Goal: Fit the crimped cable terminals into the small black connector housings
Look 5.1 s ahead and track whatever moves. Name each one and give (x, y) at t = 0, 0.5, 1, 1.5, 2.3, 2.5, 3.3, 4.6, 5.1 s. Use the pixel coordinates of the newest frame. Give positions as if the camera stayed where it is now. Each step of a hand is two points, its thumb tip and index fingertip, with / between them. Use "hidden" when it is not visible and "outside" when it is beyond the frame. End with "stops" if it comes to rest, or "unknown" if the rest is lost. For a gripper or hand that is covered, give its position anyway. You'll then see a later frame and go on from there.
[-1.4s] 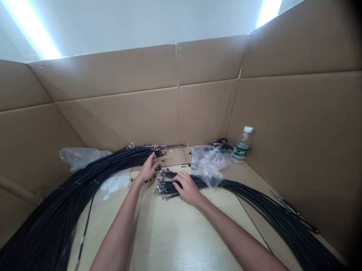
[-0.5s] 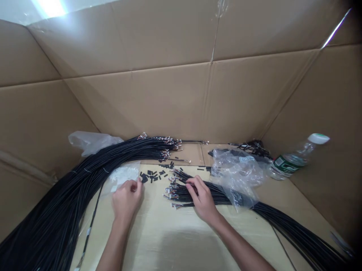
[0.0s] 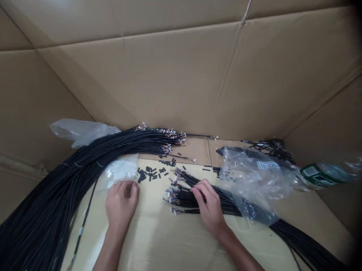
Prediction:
black cable with crimped wire ends: hidden (200, 179) (206, 176) (194, 171) (197, 182) (190, 185) (183, 181) (183, 184) (187, 184)
small white connector housing: hidden hidden hidden hidden hidden hidden (174, 181) (178, 185) (183, 192)
left hand: (135, 183)/(135, 186) (152, 189)/(152, 187) (160, 177)/(166, 173) (173, 184)/(174, 185) (177, 188)/(177, 175) (178, 189)/(178, 183) (179, 189)/(174, 177) (178, 186)/(177, 183) (186, 198)/(179, 188)
right hand: (195, 189)/(192, 195) (202, 186)/(197, 191) (208, 179)/(200, 185) (190, 177)/(196, 182) (187, 193)/(194, 191) (187, 195)/(191, 195) (181, 185)/(183, 183) (180, 189)/(182, 185) (187, 185)/(188, 185)

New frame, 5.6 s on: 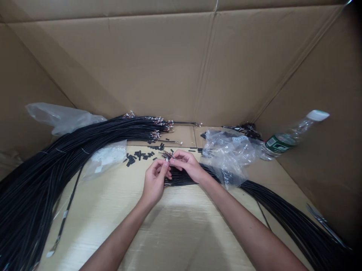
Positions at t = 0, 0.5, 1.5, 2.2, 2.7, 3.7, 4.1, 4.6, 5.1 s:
left hand: (169, 163)/(169, 166) (166, 163)/(167, 169) (168, 164)/(168, 172) (169, 165)/(169, 172) (169, 164)/(168, 171) (164, 162)/(165, 174) (169, 164)/(168, 175) (166, 162)/(168, 174) (171, 168)/(172, 173)
right hand: (171, 161)/(173, 162) (167, 164)/(169, 173) (169, 165)/(173, 171) (170, 164)/(174, 169) (170, 163)/(175, 168) (171, 161)/(173, 167) (171, 164)/(174, 170) (170, 162)/(173, 169) (170, 163)/(177, 170)

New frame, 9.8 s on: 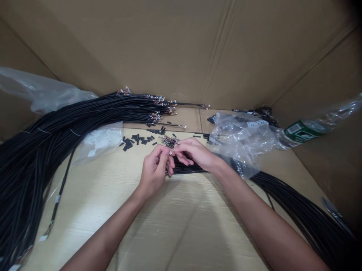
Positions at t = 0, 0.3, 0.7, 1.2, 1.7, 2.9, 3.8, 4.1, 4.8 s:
left hand: (169, 150)/(173, 156) (169, 149)/(173, 156) (169, 150)/(172, 156) (169, 149)/(171, 155) (168, 152)/(169, 156) (169, 149)/(171, 153) (171, 151)/(167, 144) stops

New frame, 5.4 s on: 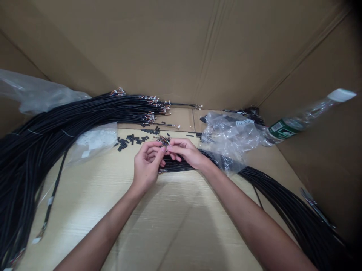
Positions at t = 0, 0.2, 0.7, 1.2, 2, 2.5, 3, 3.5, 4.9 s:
left hand: (167, 149)/(161, 145) (167, 149)/(162, 147) (166, 150)/(163, 149) (168, 152)/(166, 151) (167, 149)/(164, 144) (169, 151)/(168, 150) stops
right hand: (167, 148)/(170, 154) (168, 148)/(171, 154) (165, 145)/(167, 150) (166, 148)/(172, 152) (167, 144)/(172, 146) (169, 143)/(174, 148) (171, 145)/(173, 149) (170, 148)/(173, 152) (170, 146)/(172, 154)

